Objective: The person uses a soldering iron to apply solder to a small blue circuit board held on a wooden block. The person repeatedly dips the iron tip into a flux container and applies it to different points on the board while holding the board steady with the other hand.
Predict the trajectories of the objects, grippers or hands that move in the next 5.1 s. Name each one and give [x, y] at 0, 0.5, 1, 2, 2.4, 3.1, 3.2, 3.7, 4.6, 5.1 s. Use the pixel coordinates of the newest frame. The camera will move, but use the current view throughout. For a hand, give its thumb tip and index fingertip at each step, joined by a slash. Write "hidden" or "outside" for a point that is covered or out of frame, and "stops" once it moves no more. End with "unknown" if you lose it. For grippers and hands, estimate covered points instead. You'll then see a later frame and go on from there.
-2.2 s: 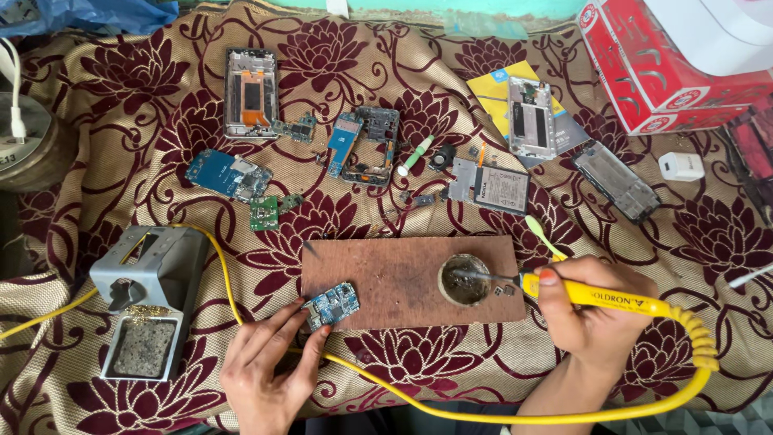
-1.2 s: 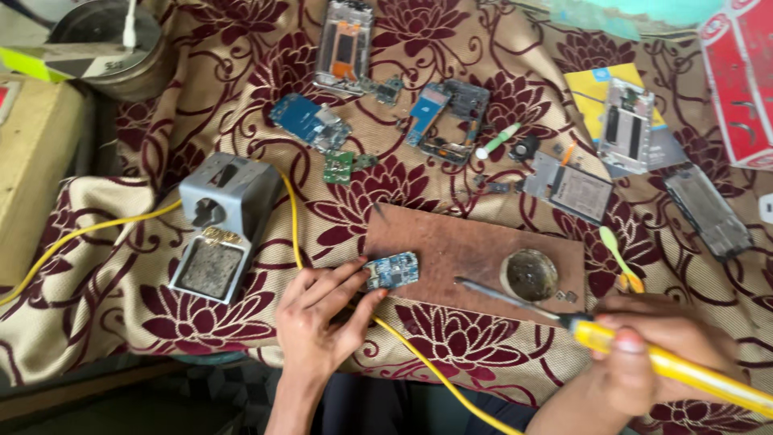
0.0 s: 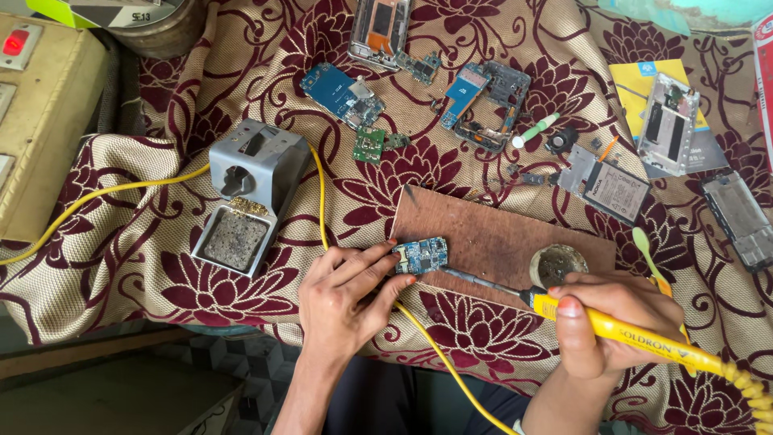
yellow soldering iron: [592, 320] [589, 320] [589, 318] [590, 319] [593, 321] [618, 328] [606, 325] [589, 315] stops
right hand: [573, 295]/[572, 283] [572, 295]/[575, 281] [573, 295]/[574, 284] [574, 296]/[575, 284] [578, 300]/[578, 286] [615, 311]/[607, 298] [597, 308]/[591, 291] [577, 296]/[574, 286] stops

